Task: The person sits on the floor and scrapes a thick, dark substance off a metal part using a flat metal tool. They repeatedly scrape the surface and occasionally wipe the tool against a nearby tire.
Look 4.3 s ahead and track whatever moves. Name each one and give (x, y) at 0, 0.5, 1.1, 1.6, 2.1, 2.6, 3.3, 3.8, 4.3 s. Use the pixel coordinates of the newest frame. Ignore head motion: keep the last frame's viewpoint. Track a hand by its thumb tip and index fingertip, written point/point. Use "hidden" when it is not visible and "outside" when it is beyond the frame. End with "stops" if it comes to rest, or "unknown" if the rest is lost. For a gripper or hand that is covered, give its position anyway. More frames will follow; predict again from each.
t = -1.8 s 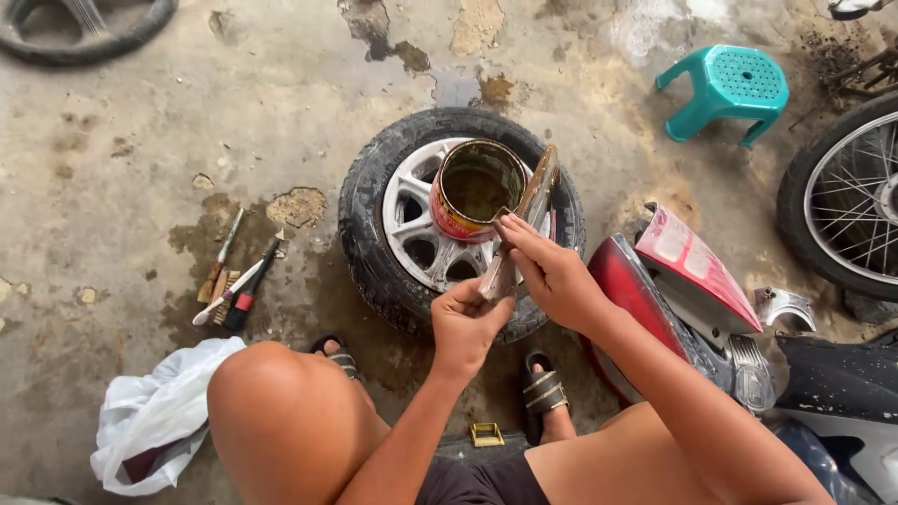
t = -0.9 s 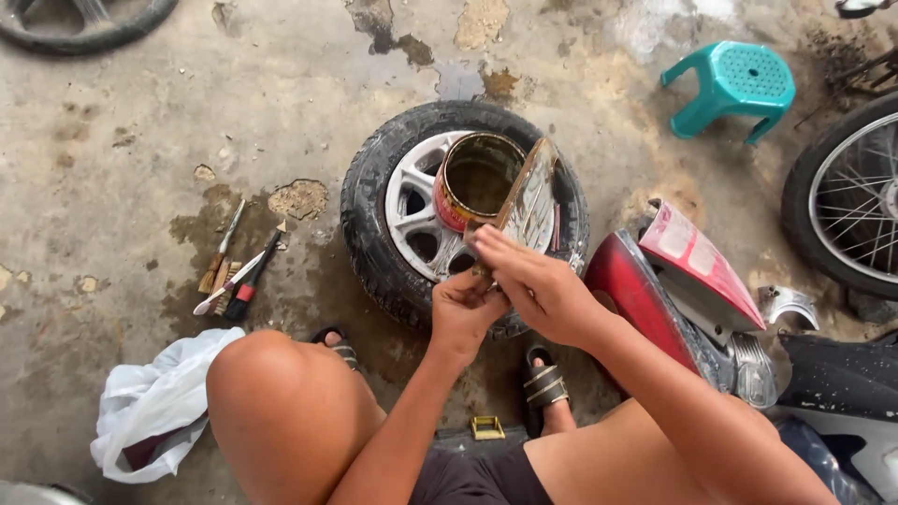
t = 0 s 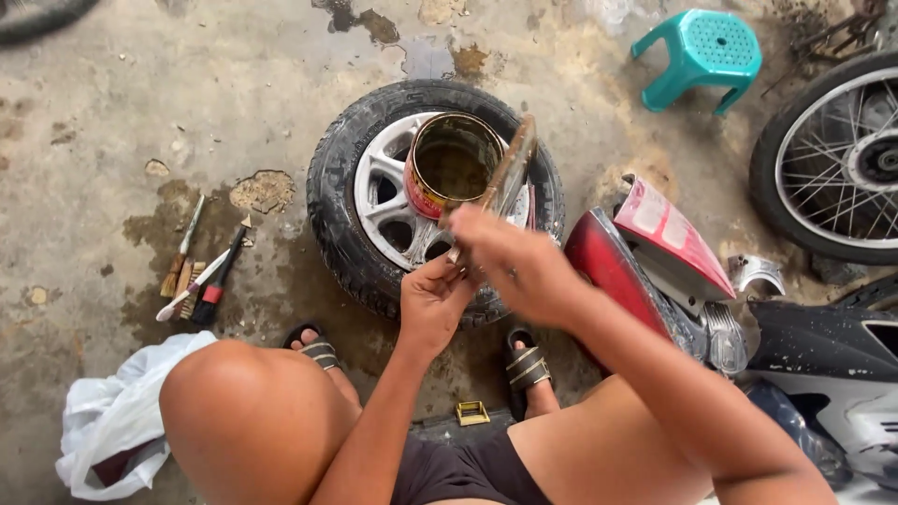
flat dark brown scraping piece: (449, 222) (444, 234) (437, 249) (446, 254) (464, 228) (482, 204) (435, 245) (448, 214) (460, 184)
left hand: (477, 277)/(472, 248) (471, 271)/(476, 248) (473, 268)/(483, 270) (469, 272)/(480, 261) (472, 274)/(479, 251) (474, 272)/(478, 248) (467, 269)/(471, 245) (463, 261)/(472, 242) (454, 259)/(466, 238)
right hand: (480, 250)/(452, 227) (493, 242)/(470, 219) (477, 265)/(453, 242) (483, 260)/(460, 242) (487, 256)/(464, 257) (498, 232)/(476, 220) (475, 256)/(445, 242) (475, 249)/(447, 223) (480, 226)/(454, 206)

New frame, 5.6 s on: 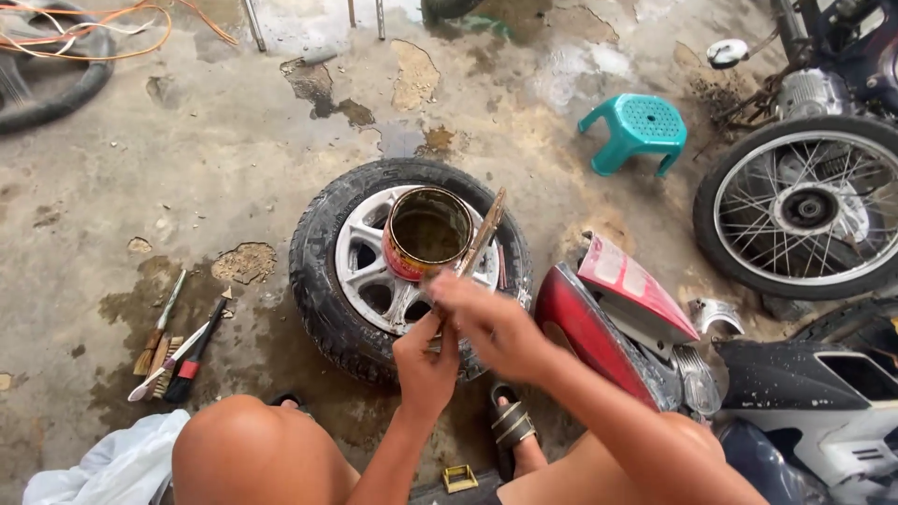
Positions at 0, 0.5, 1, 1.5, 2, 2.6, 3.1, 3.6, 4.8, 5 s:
flat rusty metal plate: (470, 262) (462, 259) (462, 268) (444, 263) (437, 262) (439, 268) (446, 280) stops
flat dark brown scraping piece: (432, 282) (555, 236) (542, 231) (543, 222) (534, 225) (528, 232) (516, 247) (531, 250) (497, 259) (505, 273)
left hand: (456, 327)/(455, 310) (433, 306)/(426, 298) (452, 307)/(436, 293) (427, 298)/(418, 291) (413, 295)/(409, 299) (408, 301)/(404, 299) (415, 310)/(408, 314) (420, 317)/(414, 322) stops
right hand: (462, 315)/(438, 291) (578, 218)/(575, 227) (561, 223)/(556, 220) (558, 216)/(551, 208) (549, 216)/(542, 212) (536, 225)/(522, 219) (521, 261)/(508, 251) (540, 265)/(527, 252) (512, 272)/(491, 257) (521, 286)/(498, 269)

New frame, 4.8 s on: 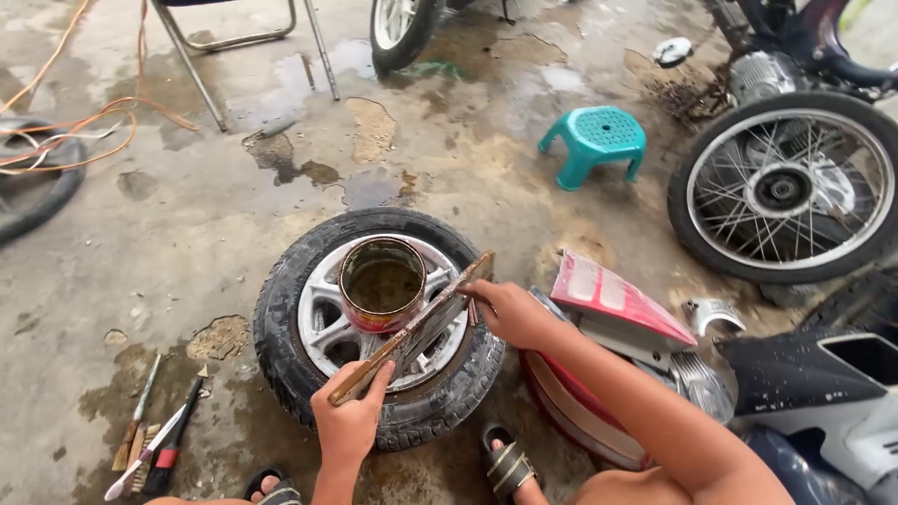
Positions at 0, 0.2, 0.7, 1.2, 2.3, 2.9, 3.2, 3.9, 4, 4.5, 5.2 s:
flat rusty metal plate: (415, 328) (414, 325) (416, 336) (415, 354) (404, 383) (415, 388) (415, 384) (413, 385) (416, 387) (401, 372) (384, 394)
flat dark brown scraping piece: (470, 293) (482, 306) (489, 293) (499, 297) (455, 329) (464, 340) (457, 356) (436, 364) (470, 338) (428, 371) (446, 360)
left hand: (389, 368)/(381, 372) (386, 366)/(380, 366) (385, 369)/(374, 370) (386, 389)/(381, 404) (383, 437)/(378, 445) (386, 432)/(382, 444) (390, 429)/(385, 440) (391, 426)/(386, 439) (395, 427)/(389, 438) (377, 416)/(369, 429) (359, 424)/(351, 451)
right hand: (486, 306)/(465, 292) (499, 318)/(475, 302) (502, 308)/(486, 287) (506, 307)/(488, 287) (480, 359)/(444, 321) (481, 376)/(442, 331) (471, 388)/(435, 339) (459, 392)/(424, 339) (476, 371)/(450, 314) (446, 397)/(411, 342) (440, 392)/(415, 337)

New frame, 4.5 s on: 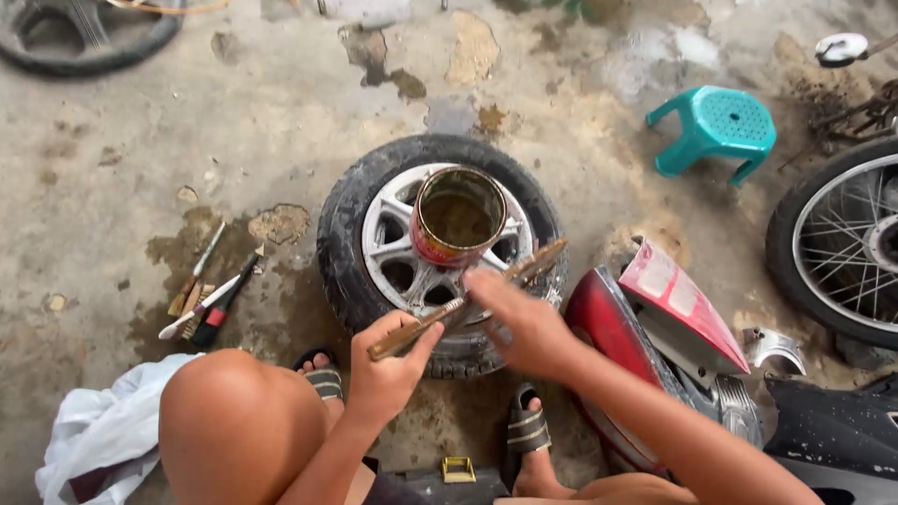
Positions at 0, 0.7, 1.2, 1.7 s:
flat rusty metal plate: (467, 300) (450, 316) (462, 314) (481, 306)
flat dark brown scraping piece: (484, 309) (505, 302) (502, 305) (526, 285)
left hand: (437, 335)/(427, 346) (421, 338)/(411, 360) (429, 348)/(416, 365) (446, 341)/(437, 349)
right hand: (495, 338)/(475, 276) (490, 331)/(481, 272) (499, 328)/(482, 275) (524, 310)/(516, 251)

